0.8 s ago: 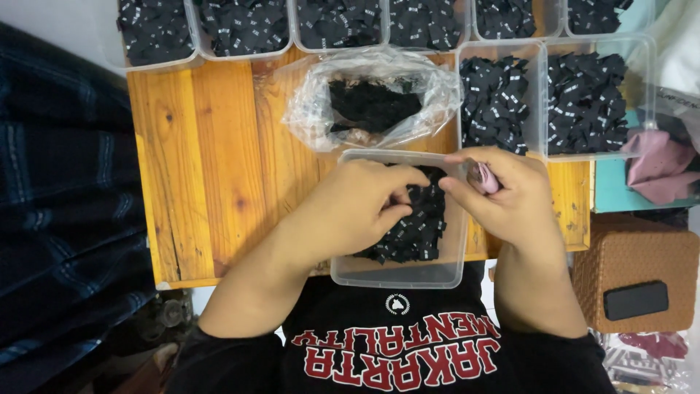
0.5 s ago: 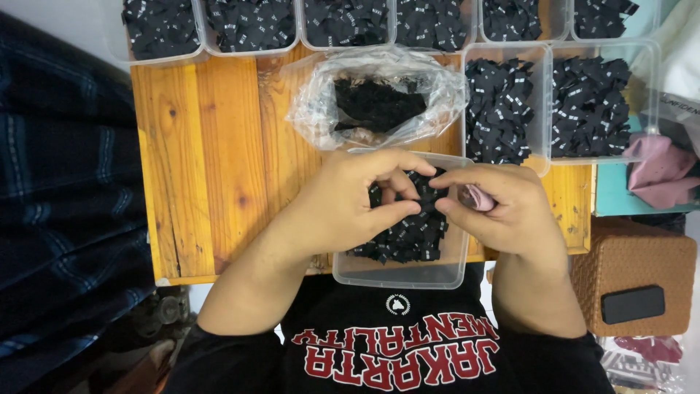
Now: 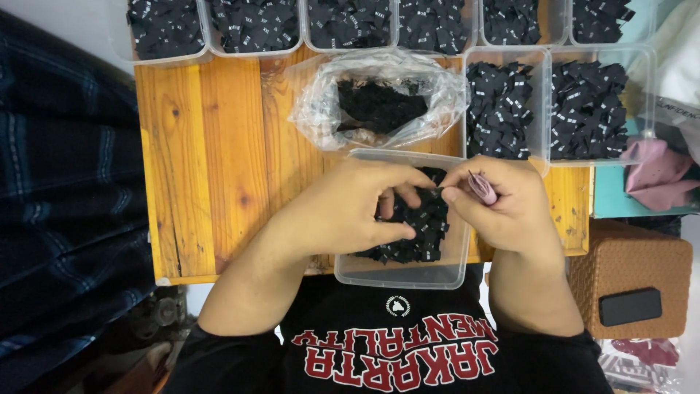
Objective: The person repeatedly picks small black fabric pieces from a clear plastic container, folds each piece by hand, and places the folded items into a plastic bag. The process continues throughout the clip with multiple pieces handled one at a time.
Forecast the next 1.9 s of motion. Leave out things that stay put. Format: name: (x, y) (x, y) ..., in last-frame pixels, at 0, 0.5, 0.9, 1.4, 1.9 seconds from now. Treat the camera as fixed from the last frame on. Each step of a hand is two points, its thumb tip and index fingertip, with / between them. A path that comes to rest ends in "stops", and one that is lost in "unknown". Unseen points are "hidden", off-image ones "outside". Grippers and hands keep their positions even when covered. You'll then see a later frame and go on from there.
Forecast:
small black fabric label: (436, 189) (415, 174) (400, 158) (408, 153) (413, 161)
pink-handled thread snips: (482, 188) (456, 172) (454, 148) (457, 144) (464, 150)
left hand: (415, 229)/(429, 186) (413, 180)/(414, 174) (382, 142)/(389, 149) (401, 161)/(402, 156) (406, 167)/(407, 160)
right hand: (443, 191)/(445, 189) (421, 174)/(423, 172) (419, 152)/(420, 152) (417, 148)/(416, 146) (420, 155)/(423, 150)

